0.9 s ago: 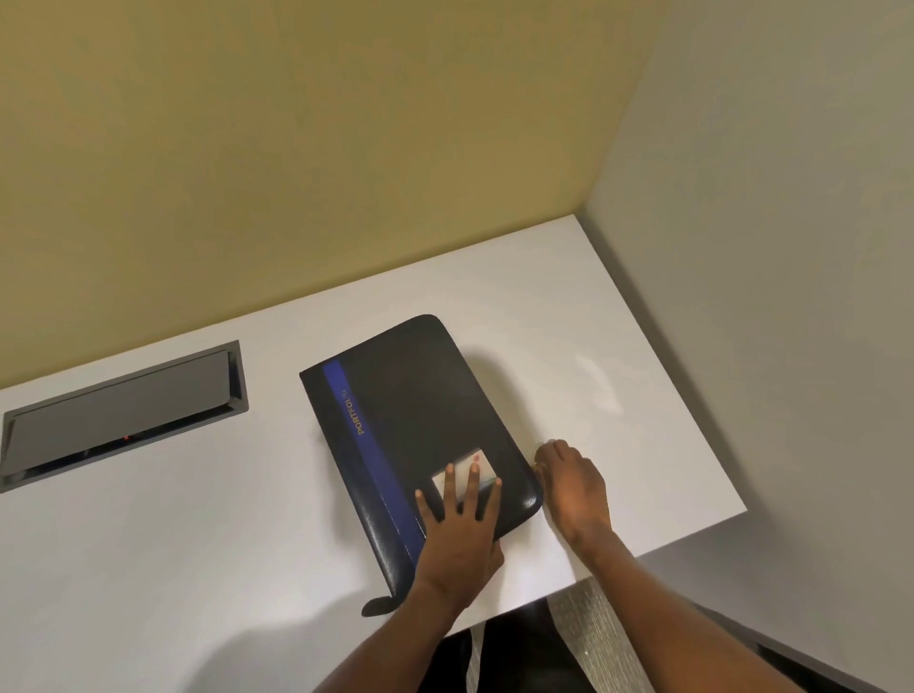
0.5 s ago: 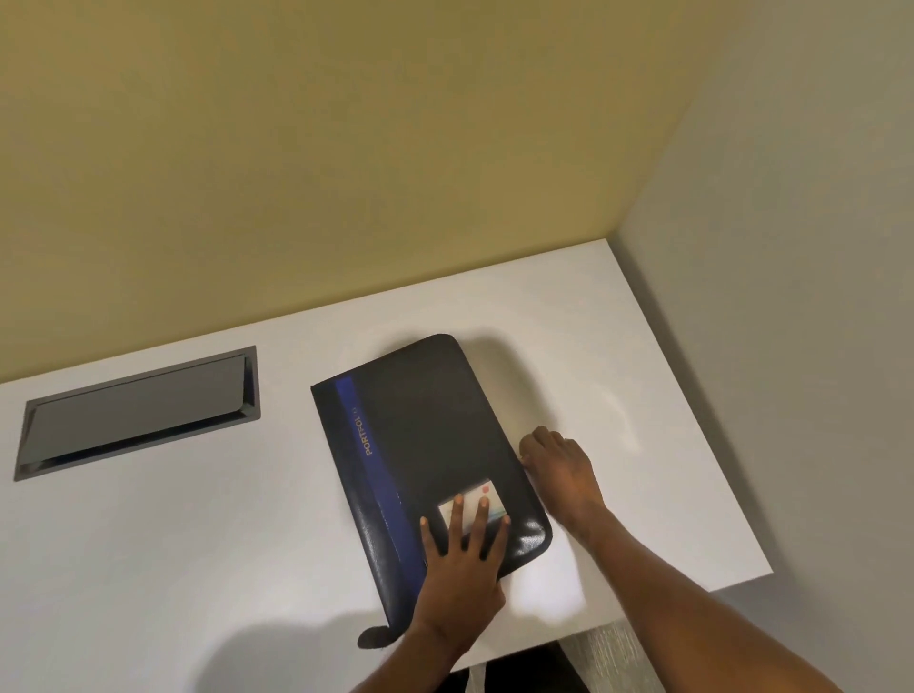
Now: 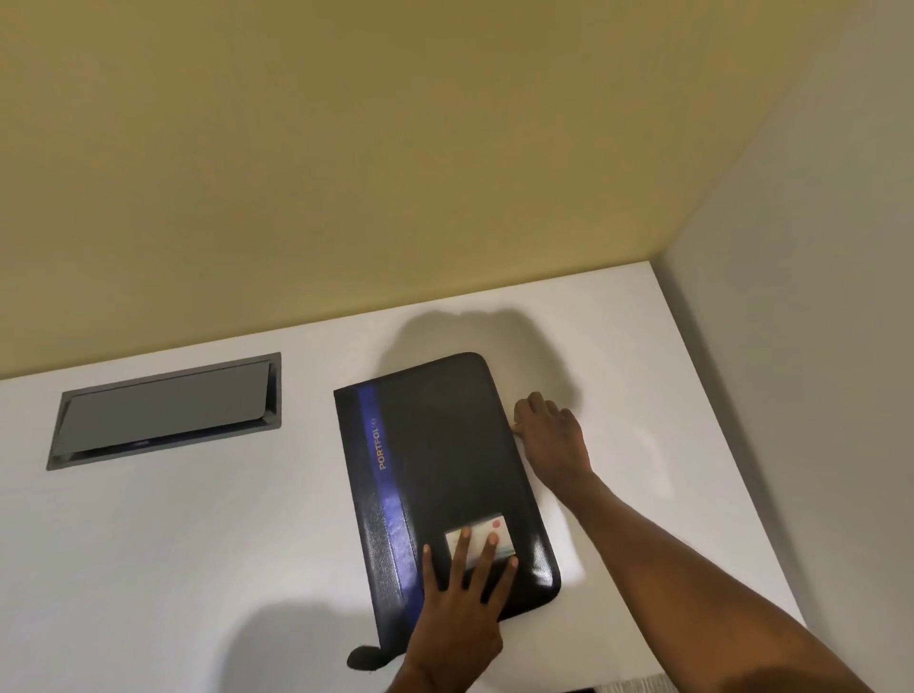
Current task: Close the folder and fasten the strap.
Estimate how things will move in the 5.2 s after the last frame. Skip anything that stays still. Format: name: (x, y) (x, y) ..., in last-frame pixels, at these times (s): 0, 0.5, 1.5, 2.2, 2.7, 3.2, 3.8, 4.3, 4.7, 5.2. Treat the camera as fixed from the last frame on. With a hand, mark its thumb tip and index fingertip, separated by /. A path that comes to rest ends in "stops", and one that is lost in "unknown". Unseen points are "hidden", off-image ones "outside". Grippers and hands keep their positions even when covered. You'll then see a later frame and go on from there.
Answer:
black portfolio folder with blue stripe: (443, 493) (440, 485) (440, 478) (439, 474) (439, 478) (435, 479) (443, 494) (395, 477) (360, 444) (349, 452)
left hand: (485, 666)/(497, 585) (462, 494)/(457, 447) (444, 373)/(438, 356) (458, 378)/(441, 352) unknown
right hand: (523, 424)/(525, 424) (516, 411)/(519, 413) (505, 362)/(503, 362) (432, 336)/(434, 343) (371, 364)/(368, 363) (423, 356)/(431, 332) (485, 485)/(518, 463) (440, 470)/(472, 442) (401, 437)/(432, 414) (395, 455)/(412, 410)

